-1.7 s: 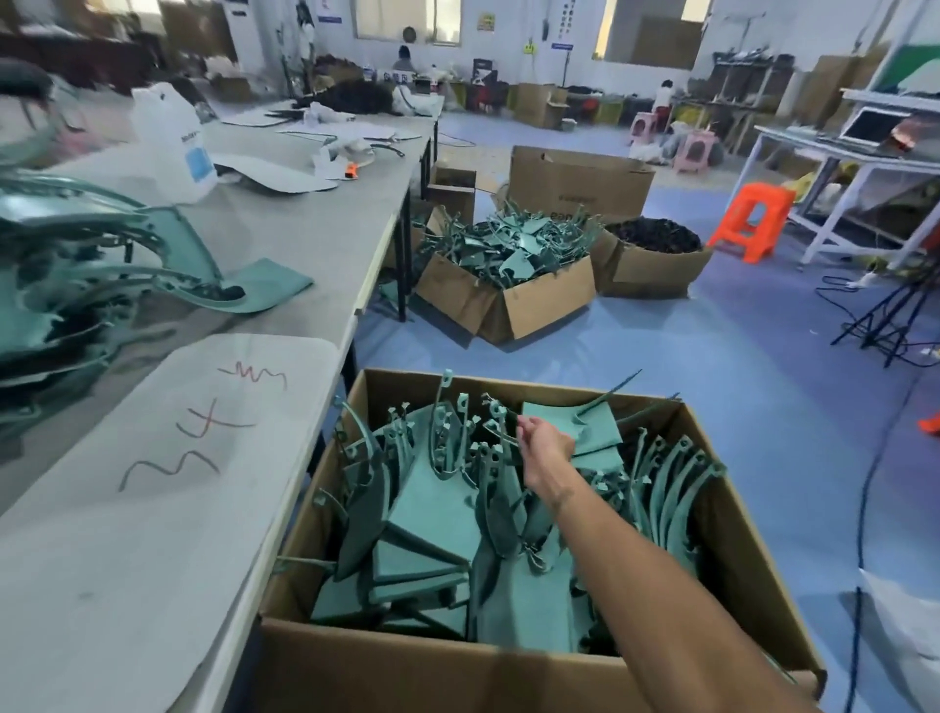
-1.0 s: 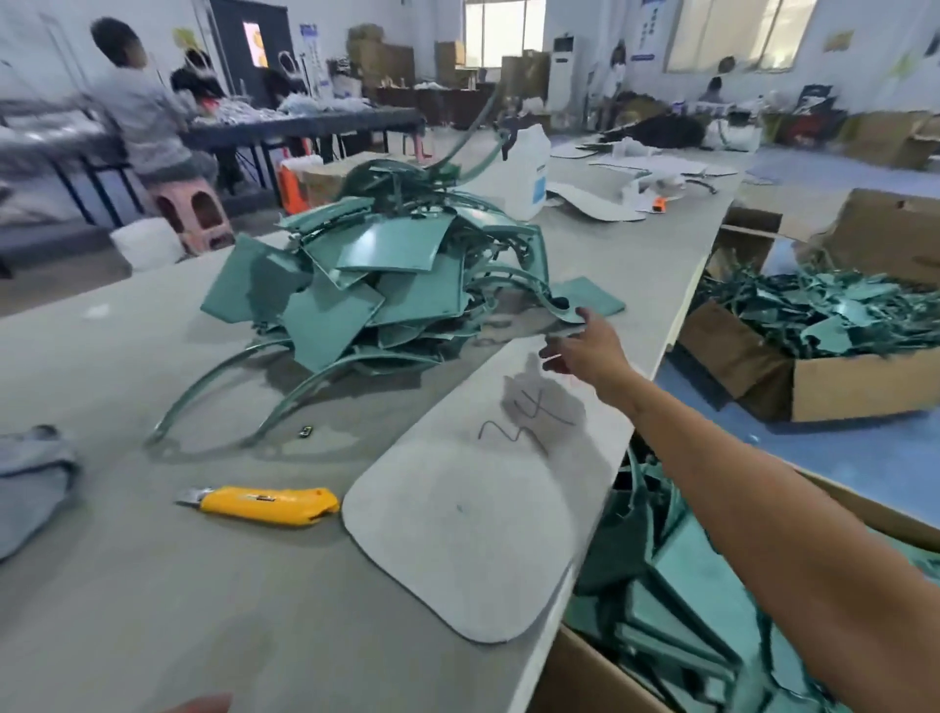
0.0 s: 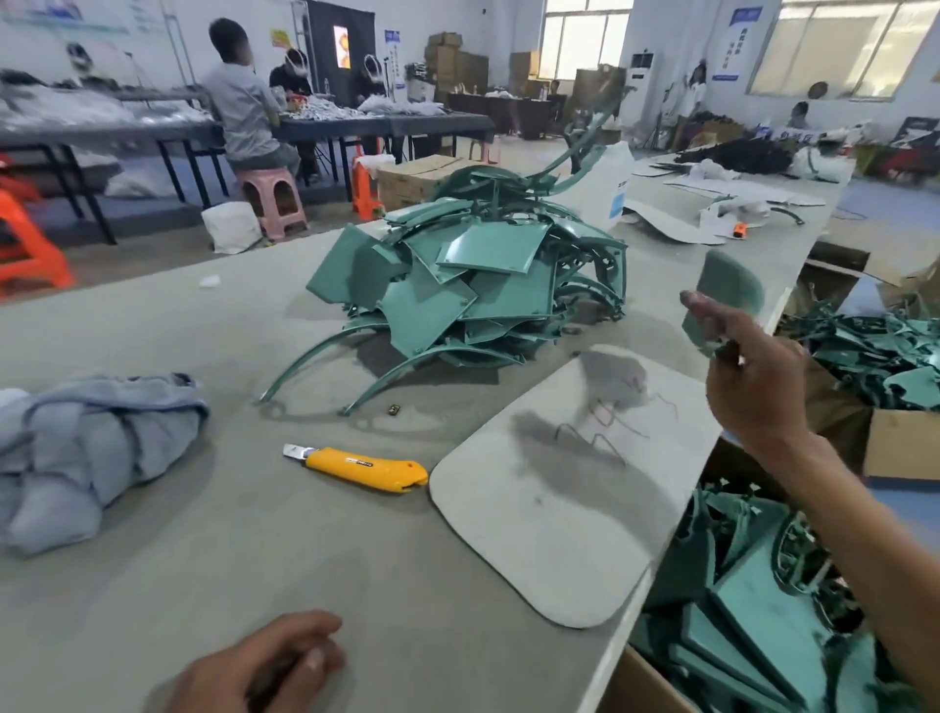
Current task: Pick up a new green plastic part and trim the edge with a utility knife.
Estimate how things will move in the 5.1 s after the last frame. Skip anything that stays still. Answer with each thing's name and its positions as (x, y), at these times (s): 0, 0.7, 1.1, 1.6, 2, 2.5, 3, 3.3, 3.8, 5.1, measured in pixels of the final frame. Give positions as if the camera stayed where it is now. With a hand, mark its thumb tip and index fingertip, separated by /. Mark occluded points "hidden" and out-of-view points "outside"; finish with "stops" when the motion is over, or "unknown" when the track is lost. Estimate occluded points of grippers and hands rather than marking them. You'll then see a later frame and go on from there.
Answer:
green plastic part with curved arm: hidden outside outside (32, 586) (25, 569) (144, 508) (7, 597) (92, 617) (133, 557) (30, 612)
yellow utility knife: (360, 469) (360, 469) (337, 468) (226, 447) (210, 498) (289, 474) (204, 533) (171, 531) (237, 502) (237, 474)

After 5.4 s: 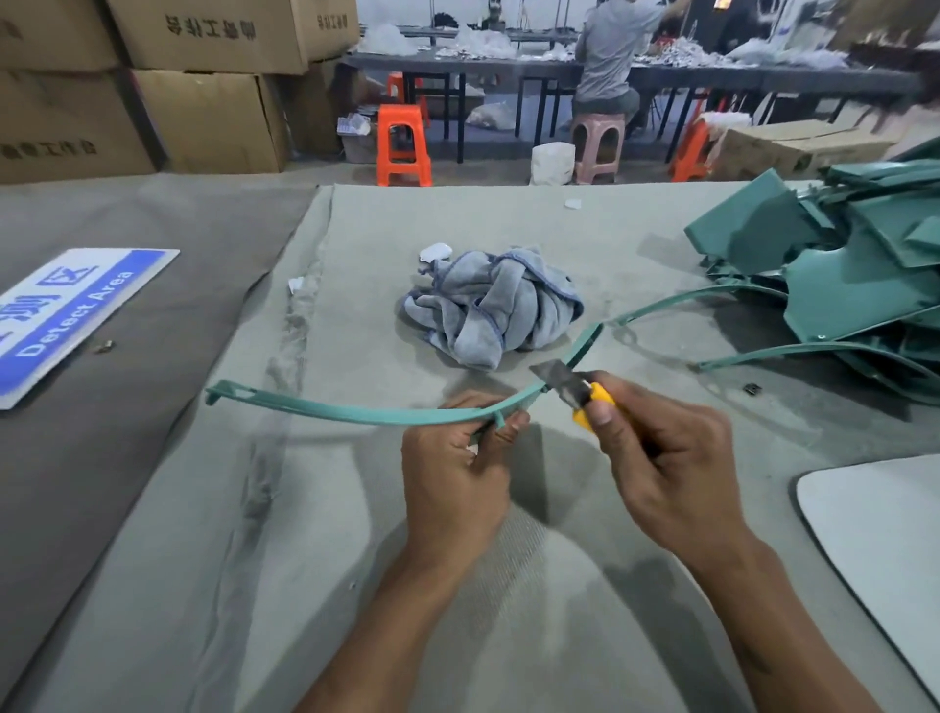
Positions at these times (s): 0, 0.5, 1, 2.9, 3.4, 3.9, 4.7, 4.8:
green plastic part with curved arm: (514, 401) (578, 395) (663, 438) (641, 438) (628, 443) (647, 441) (567, 406) (571, 401)
yellow utility knife: (595, 407) (654, 449) (769, 431) (635, 527) (695, 475) (678, 447) (694, 450) (680, 434)
left hand: (519, 406)/(520, 394) (554, 424)/(554, 406) (574, 433)/(579, 403) (603, 470)/(588, 459) (598, 446)/(603, 433) (595, 451)/(599, 425) (444, 374)/(448, 365) (454, 371)/(459, 359)
right hand: (602, 391)/(582, 379) (604, 430)/(625, 397) (718, 388)/(713, 391) (631, 539)/(615, 481) (694, 479)/(678, 436) (687, 452)/(668, 415) (654, 385)/(633, 422) (627, 395)/(612, 411)

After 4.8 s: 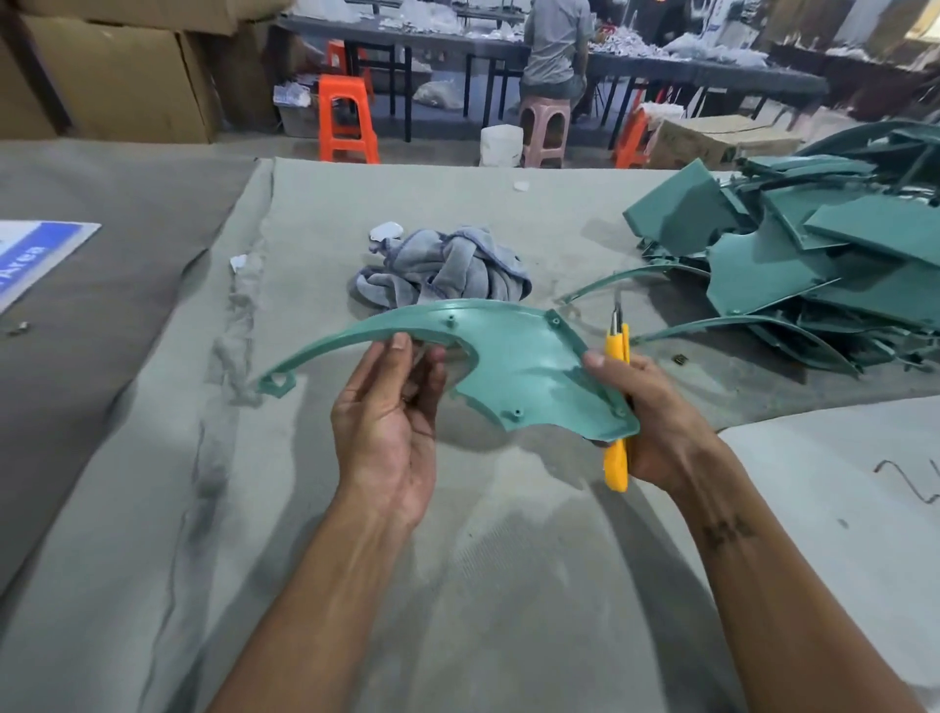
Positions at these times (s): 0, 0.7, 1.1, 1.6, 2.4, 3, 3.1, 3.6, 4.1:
green plastic part with curved arm: (521, 368) (413, 315) (417, 327) (438, 332) (463, 352) (478, 326) (464, 330) (474, 351) (489, 352)
yellow utility knife: (617, 394) (559, 392) (529, 388) (572, 352) (605, 350) (570, 358) (573, 351) (514, 366) (516, 370)
left hand: (410, 342)/(414, 331) (410, 340)/(416, 352) (416, 349)/(422, 360) (425, 353)/(433, 363) (446, 370)/(455, 375) (478, 364)/(474, 330) (459, 366)/(470, 362) (474, 383)/(465, 379) (470, 394)/(466, 389)
right hand: (571, 360)/(558, 376) (550, 363)/(549, 391) (514, 384)/(510, 395) (564, 343)/(559, 350) (600, 324)/(588, 366) (541, 340)/(558, 381) (559, 336)/(561, 350) (517, 368)/(514, 359) (518, 358)/(502, 356)

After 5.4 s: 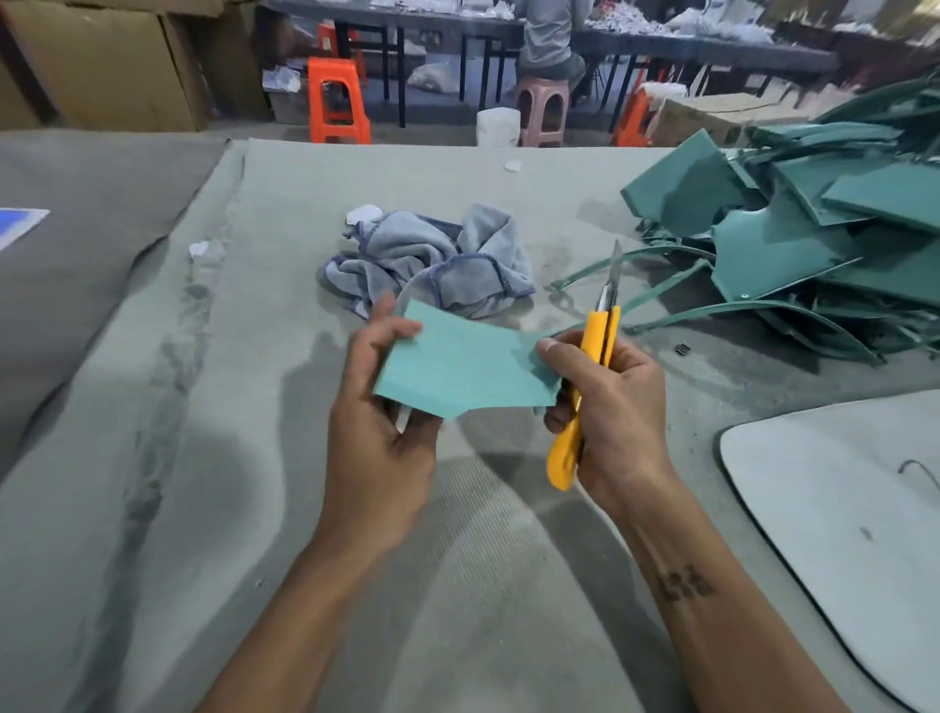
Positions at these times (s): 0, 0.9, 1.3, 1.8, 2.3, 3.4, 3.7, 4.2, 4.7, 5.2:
green plastic part with curved arm: (477, 365) (385, 331) (388, 330) (383, 335) (414, 352) (370, 322) (369, 325) (370, 322) (362, 314) (366, 337)
yellow utility knife: (587, 375) (533, 390) (541, 377) (540, 376) (563, 390) (520, 402) (509, 375) (504, 395) (516, 366) (507, 363)
left hand: (449, 400)/(426, 332) (386, 367)/(366, 344) (390, 368)/(367, 347) (387, 367)/(362, 344) (412, 387)/(406, 360) (379, 353)/(375, 340) (387, 355)/(382, 342) (386, 356)/(383, 344) (388, 353)/(380, 330) (390, 361)/(379, 342)
right hand: (538, 347)/(555, 357) (519, 384)/(507, 388) (526, 369)/(514, 367) (529, 364)/(517, 346) (517, 349)/(520, 386) (499, 403)/(516, 415) (489, 372)/(509, 387) (483, 393)/(499, 414) (494, 365)/(525, 406) (487, 362)/(506, 381)

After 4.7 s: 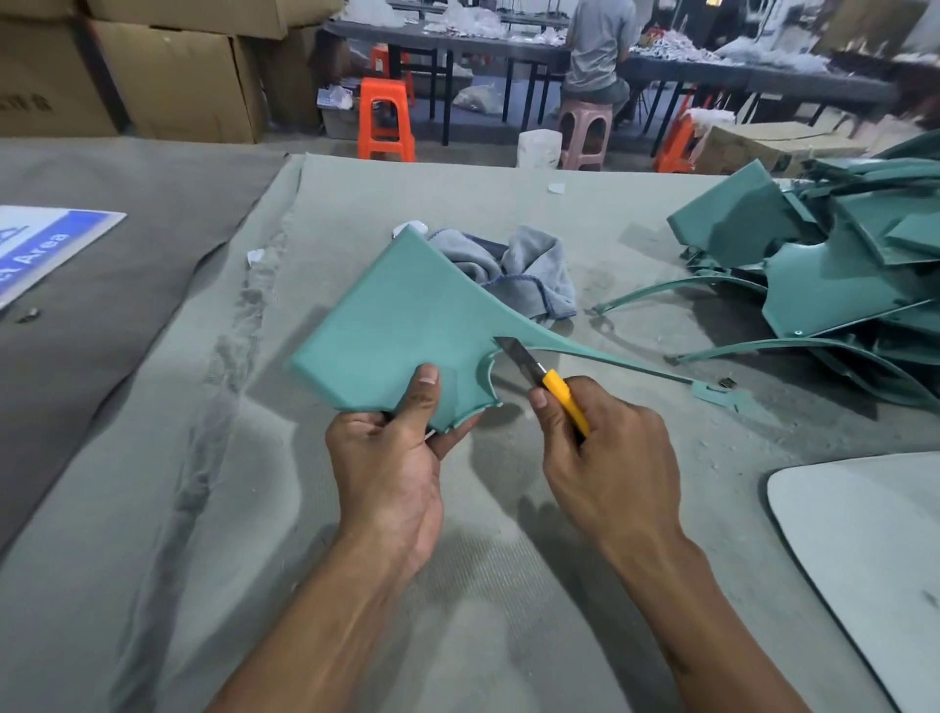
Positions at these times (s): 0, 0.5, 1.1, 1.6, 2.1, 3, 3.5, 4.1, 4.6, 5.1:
green plastic part with curved arm: (411, 331) (413, 353) (382, 337) (372, 334) (355, 328) (367, 346) (526, 424) (606, 519) (523, 584) (572, 617)
yellow utility knife: (558, 391) (549, 388) (581, 371) (623, 361) (625, 364) (650, 366) (727, 392) (688, 400) (664, 379) (608, 384)
left hand: (432, 370)/(427, 348) (434, 378)/(425, 359) (412, 368)/(402, 348) (402, 367)/(386, 349) (384, 359)/(372, 341) (388, 372)/(385, 358) (614, 506)/(559, 429) (502, 390)/(552, 431) (528, 436)/(546, 441) (537, 433)/(542, 444)
right hand: (536, 389)/(564, 432) (530, 386)/(546, 405) (569, 375)/(580, 348) (615, 370)/(641, 323) (615, 370)/(638, 323) (621, 349)/(622, 351) (691, 334)/(690, 341) (634, 368)/(633, 381) (629, 344)/(618, 357) (582, 371)/(592, 378)

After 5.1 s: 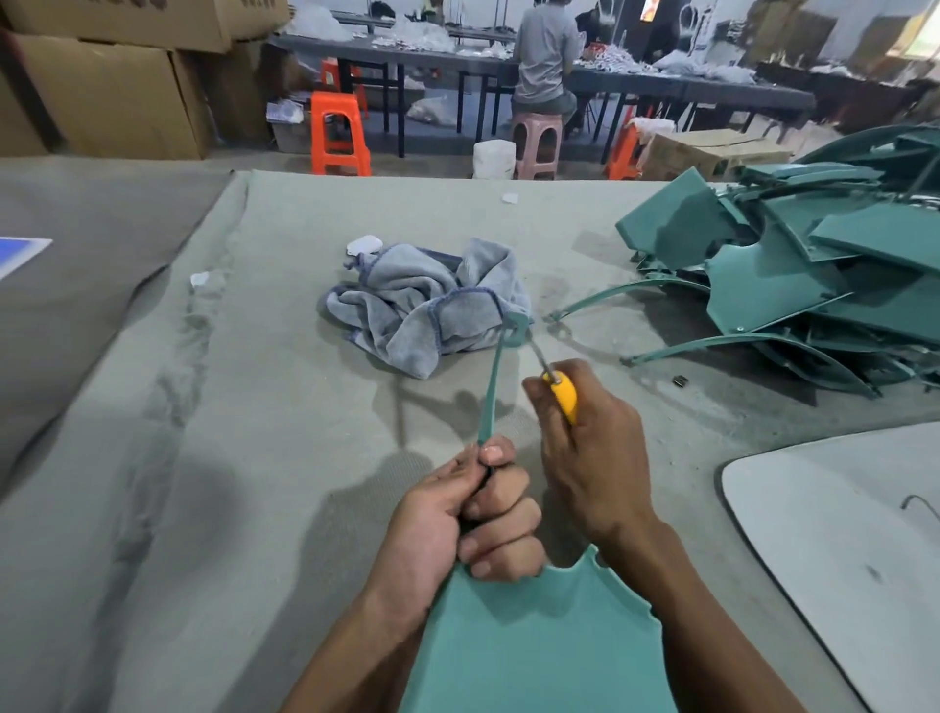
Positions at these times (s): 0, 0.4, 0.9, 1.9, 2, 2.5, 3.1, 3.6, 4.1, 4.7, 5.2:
green plastic part with curved arm: (536, 632) (524, 645) (510, 651) hidden hidden hidden hidden (449, 654) (445, 656) (436, 622) (391, 536)
yellow utility knife: (562, 391) (567, 395) (577, 390) (592, 396) (627, 377) (590, 390) (609, 405) (588, 413) (572, 426) (602, 451) (609, 450)
left hand: (494, 447)/(498, 458) (522, 461)/(505, 462) (518, 452)/(518, 459) unknown
right hand: (536, 380)/(547, 386) (537, 379)/(551, 397) (548, 375)/(565, 383) (565, 380)/(569, 383) (593, 357)/(595, 363) (565, 372)/(557, 377) (604, 353)/(576, 372) (592, 351)/(552, 383) (573, 359)/(538, 386) (595, 407)/(598, 399) (484, 534)/(465, 554)

